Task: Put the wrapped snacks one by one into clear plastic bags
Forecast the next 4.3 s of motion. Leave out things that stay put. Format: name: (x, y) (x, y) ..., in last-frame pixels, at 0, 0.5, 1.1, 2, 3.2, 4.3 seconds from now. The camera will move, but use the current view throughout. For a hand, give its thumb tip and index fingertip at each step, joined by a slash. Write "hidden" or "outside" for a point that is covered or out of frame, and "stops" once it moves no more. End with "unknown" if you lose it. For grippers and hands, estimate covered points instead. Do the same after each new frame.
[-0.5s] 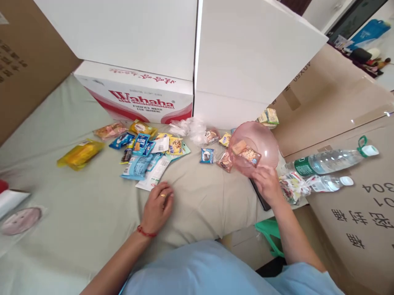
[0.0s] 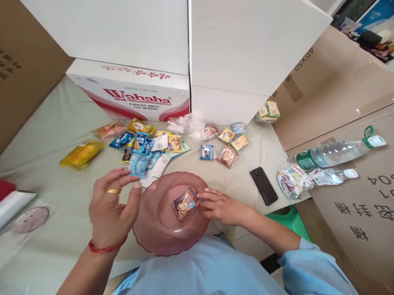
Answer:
pink plastic bowl: (172, 213) (179, 210) (182, 208) (184, 209) (183, 209) (181, 213)
red and blue cookie packet: (185, 204) (185, 204) (185, 204) (184, 191) (177, 193) (177, 193)
brown snack packet: (227, 156) (228, 156) (201, 197) (193, 219) hidden (192, 220)
yellow-green cracker packet: (239, 143) (239, 143) (239, 143) (240, 144) (164, 215) (160, 204)
left hand: (140, 184)/(141, 179) (158, 198)/(161, 193) (155, 200)/(164, 192) (187, 219)/(197, 208) (147, 198)/(149, 191) (179, 218)/(185, 216)
right hand: (205, 216)/(203, 217) (231, 154)/(234, 159) (209, 194)/(207, 195) (242, 142)/(245, 148) (174, 216)/(169, 202) unknown

